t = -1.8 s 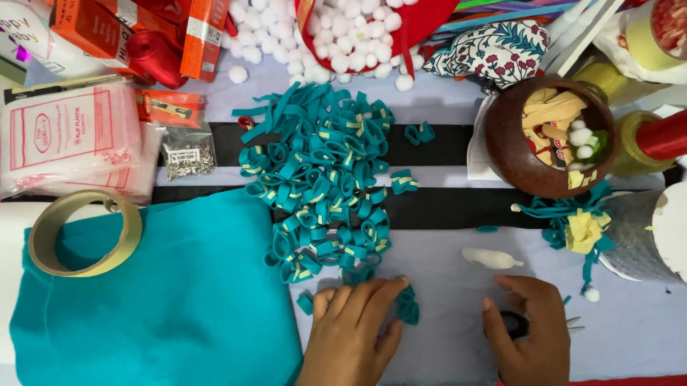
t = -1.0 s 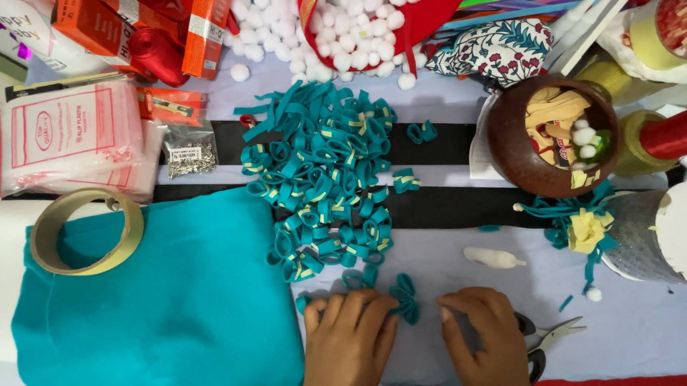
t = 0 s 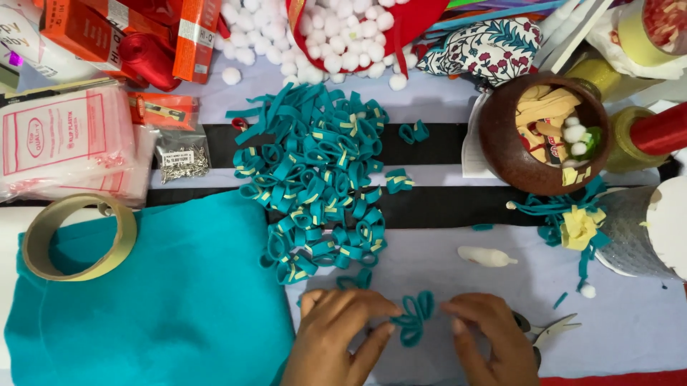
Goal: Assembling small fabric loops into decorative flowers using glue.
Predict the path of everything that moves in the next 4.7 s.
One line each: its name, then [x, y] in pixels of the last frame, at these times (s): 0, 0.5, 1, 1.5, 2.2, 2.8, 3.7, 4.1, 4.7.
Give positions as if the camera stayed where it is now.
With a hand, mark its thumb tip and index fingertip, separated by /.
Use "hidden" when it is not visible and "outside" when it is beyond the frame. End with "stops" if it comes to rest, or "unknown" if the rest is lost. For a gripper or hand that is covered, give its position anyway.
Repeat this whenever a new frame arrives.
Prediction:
teal fabric loop flower: [413, 316] [422, 323] [425, 319] [423, 316] [422, 338] [413, 311] [412, 308] [409, 310] [404, 307]
small white glue bottle: [485, 256] [485, 256] [485, 256] [485, 256] [485, 256] [485, 256] [485, 256] [484, 265] [495, 297]
left hand: [392, 322]/[397, 312] [402, 325]/[407, 317] [414, 342]/[402, 298] [411, 334]/[410, 307] [411, 335]/[409, 346] [396, 310]/[397, 322] [389, 308]/[398, 296] [387, 324]/[399, 297] [392, 321]/[389, 285]
right hand: [455, 321]/[443, 304] [447, 312]/[441, 301] [455, 308]/[446, 296] [450, 312]/[444, 300] [444, 354]/[445, 325] [435, 326]/[437, 306] [486, 291]/[530, 244] [475, 271]/[479, 248] [489, 303]/[479, 291]

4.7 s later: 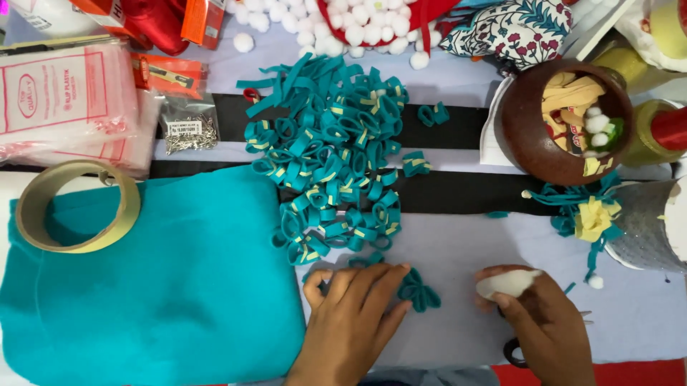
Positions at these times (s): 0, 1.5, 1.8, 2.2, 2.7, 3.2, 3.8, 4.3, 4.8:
small white glue bottle: [507, 284] [467, 292] [467, 292] [467, 292] [468, 292] [471, 290] stops
left hand: [404, 304]/[403, 268] [406, 302]/[401, 286] [407, 302]/[402, 287] [407, 303]/[402, 286] [406, 301]/[403, 287] [407, 302]/[402, 287] [412, 293]/[413, 275] stops
right hand: [500, 290]/[490, 277] [476, 299]/[463, 285] [476, 299]/[465, 282] [476, 300]/[465, 283] [475, 301]/[465, 282] [479, 297]/[468, 285] [482, 289]/[474, 283] [479, 294]/[470, 277] [478, 293]/[469, 275]

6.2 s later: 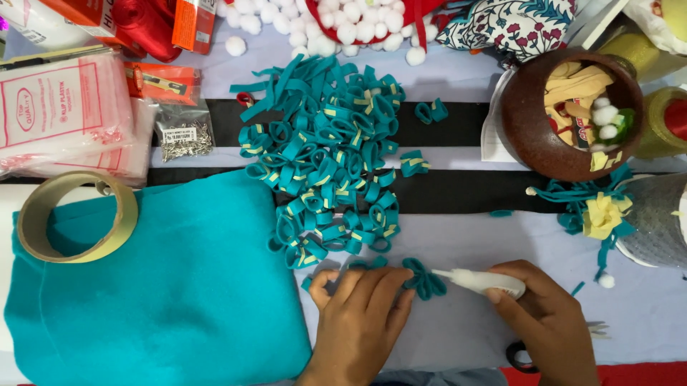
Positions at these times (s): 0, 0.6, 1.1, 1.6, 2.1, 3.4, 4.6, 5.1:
small white glue bottle: [482, 282] [488, 283] [491, 282] [501, 286] [484, 287] [489, 284] [480, 288] [510, 287]
left hand: [411, 291]/[409, 274] [408, 286]/[412, 272] [414, 287]/[413, 273] [406, 293]/[400, 272] [408, 291]/[406, 274] [408, 293]/[406, 274] [412, 303]/[413, 297] [403, 295]/[395, 268]
right hand: [491, 286]/[484, 277] [495, 286]/[486, 277] [498, 288]/[488, 278] [511, 296]/[504, 276] [493, 291]/[484, 279] [499, 286]/[492, 278] [493, 289]/[483, 276] [516, 284]/[512, 278]

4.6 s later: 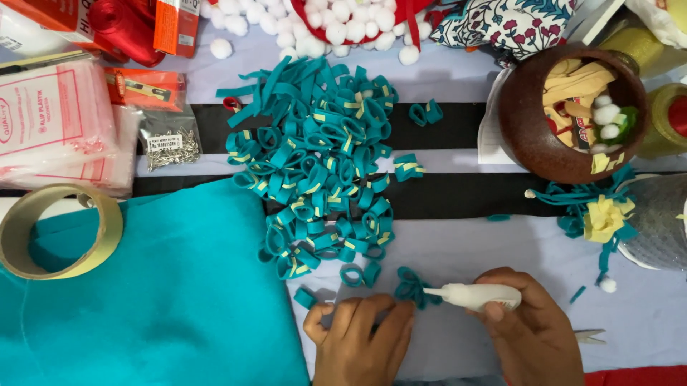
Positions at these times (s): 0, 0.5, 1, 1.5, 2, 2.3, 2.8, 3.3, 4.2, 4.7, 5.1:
teal fabric loop flower: [415, 288] [417, 288] [423, 292] [400, 292] [401, 274] [401, 274] [401, 274] [409, 288] [431, 316] [419, 287] [420, 283]
small white glue bottle: [478, 297] [508, 296] [507, 299] [522, 302] [574, 299] [576, 288] [542, 261] [541, 258] [586, 288] [511, 303] [499, 290]
left hand: [407, 315]/[408, 309] [398, 306]/[390, 278] [407, 306]/[404, 295] [404, 309]/[398, 291] [372, 297]/[373, 277] [400, 303]/[372, 284] [385, 299]/[368, 286] [390, 304]/[390, 295] [404, 321]/[402, 310] [401, 297]/[400, 285] [395, 292]/[396, 280]
right hand: [491, 298]/[481, 284] [515, 293]/[511, 285] [515, 302]/[512, 291] [537, 309]/[521, 288] [599, 288]/[575, 288] [539, 290]/[557, 284] [524, 268]/[540, 256] [523, 267]/[540, 253] [550, 282]/[559, 269] [503, 315]/[497, 294] [506, 303]/[497, 282]

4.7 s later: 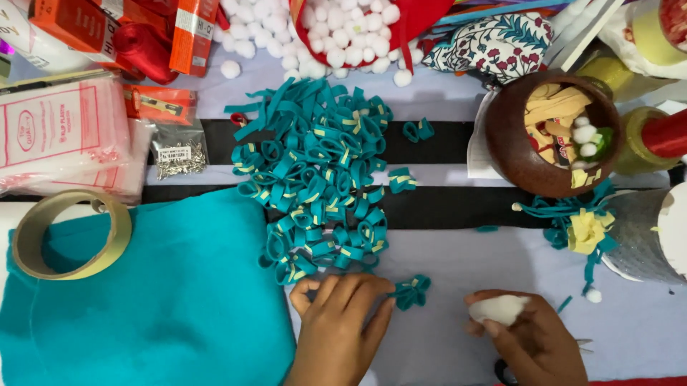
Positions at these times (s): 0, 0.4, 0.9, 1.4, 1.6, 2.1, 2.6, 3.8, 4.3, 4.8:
small white glue bottle: [499, 310] [487, 297] [467, 294] [459, 298] [459, 297] [459, 297] [459, 297] [481, 292] stops
right hand: [491, 321]/[486, 302] [493, 309]/[485, 290] [483, 302]/[471, 285] [476, 306]/[462, 289] [475, 307]/[462, 287] [474, 305]/[462, 287] [474, 305]/[461, 286] [498, 294]/[485, 282] stops

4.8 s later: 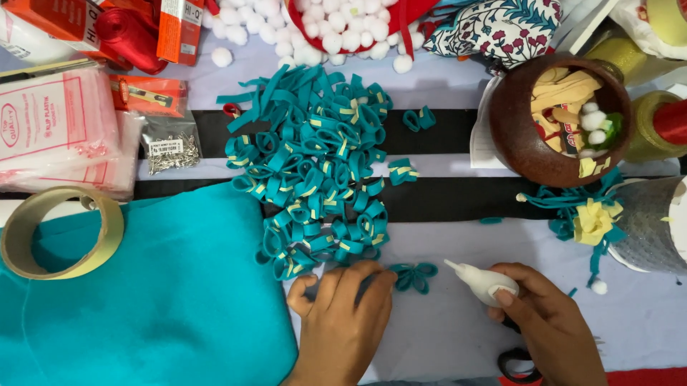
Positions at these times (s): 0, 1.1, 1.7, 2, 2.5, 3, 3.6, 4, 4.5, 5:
small white glue bottle: [484, 284] [493, 278] [477, 283] [465, 290] [459, 290] [460, 290] [466, 289] [462, 291] [475, 285] [532, 251]
left hand: [387, 287]/[391, 279] [386, 286]/[382, 282] [401, 296]/[388, 288] [401, 297]/[391, 287] [401, 295]/[391, 287] [401, 295]/[391, 288] [401, 296]/[391, 288] [393, 291]/[394, 291] [398, 295]/[390, 292] [391, 285]/[378, 265]
right hand: [502, 289]/[490, 270] [506, 284]/[498, 266] [491, 291]/[483, 274] [479, 296]/[467, 280] [474, 296]/[463, 280] [475, 299]/[465, 278] [478, 294]/[469, 279] [476, 294]/[461, 284] [489, 287]/[478, 277] [527, 264]/[550, 254]

